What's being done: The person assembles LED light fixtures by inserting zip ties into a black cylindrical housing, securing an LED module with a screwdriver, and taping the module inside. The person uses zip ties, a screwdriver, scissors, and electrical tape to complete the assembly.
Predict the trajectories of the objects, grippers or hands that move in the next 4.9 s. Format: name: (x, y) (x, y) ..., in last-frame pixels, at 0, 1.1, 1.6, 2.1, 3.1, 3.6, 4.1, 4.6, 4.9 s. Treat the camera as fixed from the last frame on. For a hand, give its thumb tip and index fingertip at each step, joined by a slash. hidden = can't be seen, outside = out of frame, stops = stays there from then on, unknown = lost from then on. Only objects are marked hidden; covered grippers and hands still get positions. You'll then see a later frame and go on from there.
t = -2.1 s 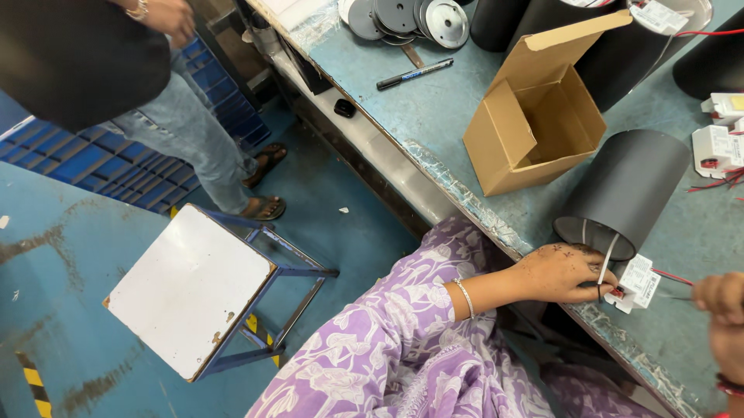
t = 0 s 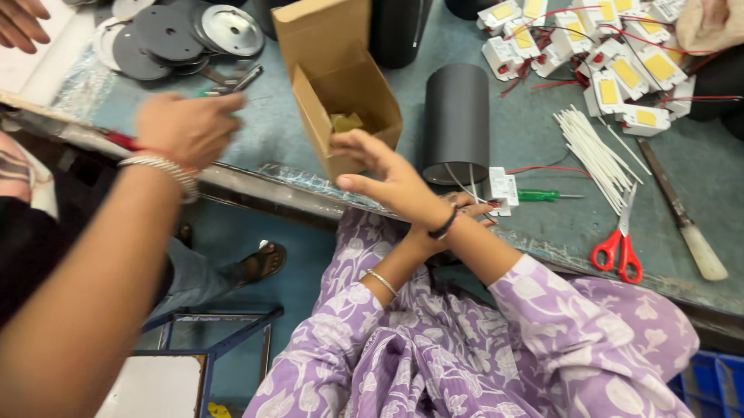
white LED driver module with wires: (501, 190) (487, 198) (488, 196) (488, 196) (495, 193) stops
teal-handled wire stripper: (221, 84) (263, 114) (267, 156) (377, 276) (475, 260) stops
left hand: (262, 118)/(281, 98) (468, 227)/(470, 215) (473, 223)/(472, 214) (471, 224)/(473, 213) (460, 223)/(460, 214) (453, 229)/(453, 224) stops
right hand: (337, 186)/(331, 139) (245, 150)/(270, 112) (280, 159)/(290, 152) (432, 317)/(426, 314) (456, 299)/(450, 265) (463, 303)/(456, 270) (468, 295)/(469, 275) (465, 290)/(468, 274) (462, 287)/(460, 277)

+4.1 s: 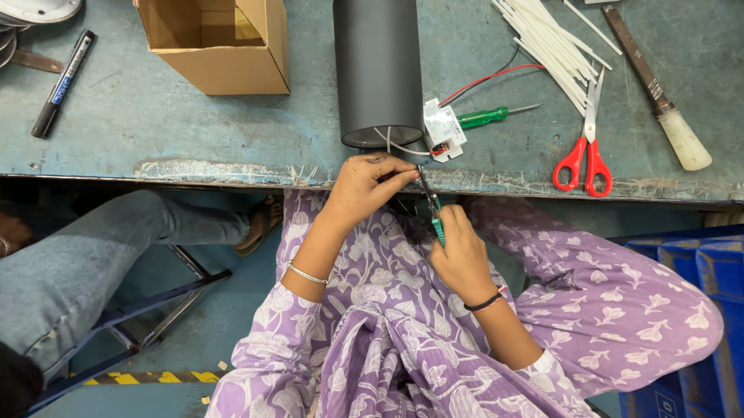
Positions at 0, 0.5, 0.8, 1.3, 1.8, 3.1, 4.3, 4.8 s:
teal-handled wire stripper: (432, 209) (432, 206) (429, 208) (426, 208) (425, 198) (443, 215) (443, 207) (496, 188)
left hand: (412, 175)/(412, 167) (415, 173)/(410, 167) (414, 173)/(409, 166) (424, 190)/(407, 167) (423, 172)/(413, 166) (430, 181)/(426, 174) (440, 188)/(423, 172) (433, 196)/(425, 181)
right hand: (441, 238)/(438, 217) (438, 233)/(438, 216) (434, 231)/(430, 221) (433, 234)/(422, 224) (414, 242)/(415, 221) (443, 244)/(436, 229) (449, 234)/(439, 221) (474, 217)/(474, 195)

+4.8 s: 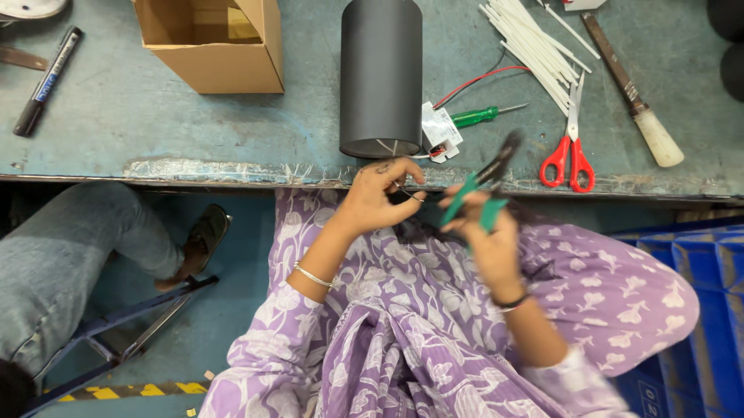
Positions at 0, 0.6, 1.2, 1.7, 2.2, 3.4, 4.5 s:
white LED driver module with wires: (439, 131) (433, 127) (432, 133) (431, 133) (431, 133) (434, 138) (418, 181)
green screwdriver: (484, 115) (484, 115) (518, 84) (482, 118) (480, 121) hidden (524, 117)
teal-handled wire stripper: (482, 188) (485, 37) (489, 47) stops
left hand: (420, 197)/(413, 182) (412, 170)/(413, 156) (418, 164)/(413, 153) (419, 163)/(414, 155) (419, 163)/(413, 156) (414, 172)/(422, 158) (412, 199)/(389, 187)
right hand: (461, 217)/(461, 195) (497, 63)/(503, 42) (505, 97)/(505, 106) (483, 85)/(479, 132) (510, 67)/(493, 128) (467, 136)/(459, 103) (416, 165)/(393, 167)

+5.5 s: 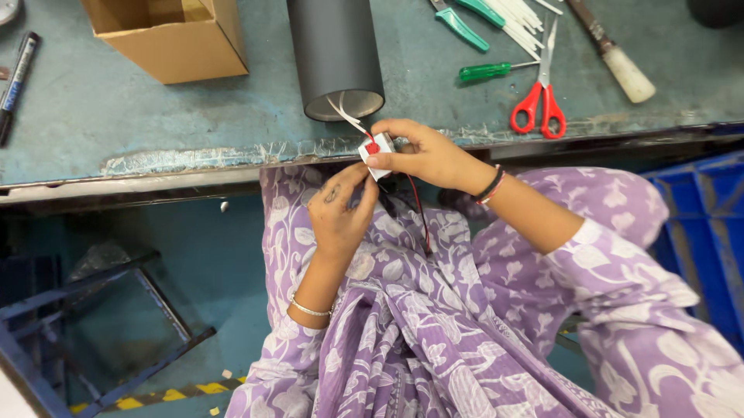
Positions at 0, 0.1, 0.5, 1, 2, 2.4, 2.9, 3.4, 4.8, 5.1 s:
black cylindrical housing: (336, 52) (336, 52) (336, 52) (336, 52) (336, 52) (336, 52) (336, 52) (336, 52) (391, 41) (400, 88)
white LED driver module with wires: (378, 154) (377, 156) (379, 163) (383, 160) (421, 142) (435, 141) (447, 128) (445, 132) (441, 133) (458, 88)
yellow tape backing piece: hidden hidden hidden hidden hidden hidden (292, 130) (197, 14) hidden hidden
open cardboard box: (169, 33) (169, 33) (169, 33) (169, 33) (169, 33) (169, 33) (169, 33) outside outside outside
left hand: (371, 177)/(367, 165) (371, 179)/(367, 166) (372, 183)/(369, 168) (367, 174)/(365, 174) (414, 149)/(418, 153) (416, 146)/(420, 152) (285, 136)/(278, 138) (163, 5)/(165, 2) (368, 91)/(396, 32) (374, 50)/(391, 7)
right hand: (375, 161)/(366, 141) (376, 160)/(367, 141) (381, 162)/(374, 136) (385, 162)/(371, 141) (448, 133)/(407, 123) (467, 120)/(424, 116) (477, 104)/(437, 110) (475, 101)/(434, 113) (477, 107)/(429, 111) (489, 61)/(443, 64)

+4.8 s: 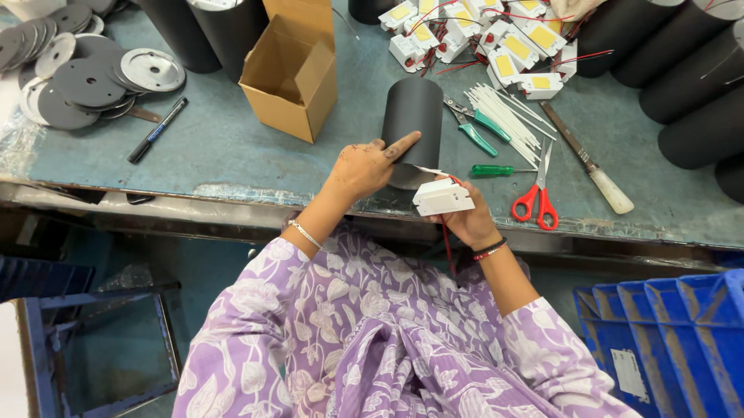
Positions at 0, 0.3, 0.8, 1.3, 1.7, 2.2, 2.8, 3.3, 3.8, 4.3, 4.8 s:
black cylindrical housing: (412, 130) (416, 158) (414, 170) (411, 170) (418, 160) (419, 156) (416, 159) (424, 159) (421, 162) (425, 158) (268, 161)
white LED driver module with wires: (443, 197) (456, 156) (442, 143) (426, 147) (426, 139) (424, 133) (421, 142) (435, 145) (429, 147) (431, 143) (265, 148)
left hand: (391, 161)/(416, 125) (399, 130)/(414, 107) (409, 154)/(423, 131) (398, 140)/(407, 126) (404, 146)/(399, 129) (405, 152)/(406, 132) (400, 155)/(420, 136) (415, 144)/(421, 130) (402, 130)/(419, 106) (434, 204)/(385, 137) (314, 189)/(231, 173)
right hand: (471, 180)/(435, 181) (475, 138)/(446, 142) (445, 124)/(436, 136) (416, 149)/(423, 144) (418, 155)/(428, 144) (431, 168)/(435, 154) (440, 171)/(432, 138) (449, 158)/(446, 137) (510, 136)/(514, 128) (457, 178)/(465, 163) (459, 180)/(467, 171)

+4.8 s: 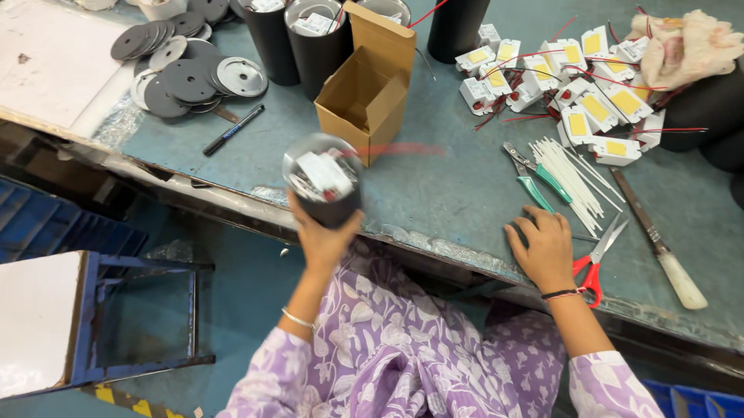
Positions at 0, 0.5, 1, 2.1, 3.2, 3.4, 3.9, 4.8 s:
black cylindrical housing: (324, 182) (274, 85) (273, 77) stops
white LED driver module with wires: (323, 173) (268, 70) (267, 59) stops
black cylindrical housing: outside outside outside (525, 231) (472, 196) (472, 196) (469, 201) (465, 200)
thin white sleeve tube: hidden hidden hidden hidden hidden (663, 118) (671, 122) (690, 132)
left hand: (361, 214)/(290, 187) (308, 128)/(260, 117) (321, 159)/(299, 134) (323, 184)/(323, 179) (327, 183)/(328, 179) (352, 196)/(351, 182) (510, 229)/(536, 186) (525, 158)/(517, 159)
right hand: (506, 229)/(516, 221) (504, 230)/(512, 225) (706, 210)/(728, 201) (549, 275)/(558, 260) (605, 184)/(597, 176) (635, 169)/(636, 159) (554, 212)/(546, 203) (601, 147)/(623, 129)

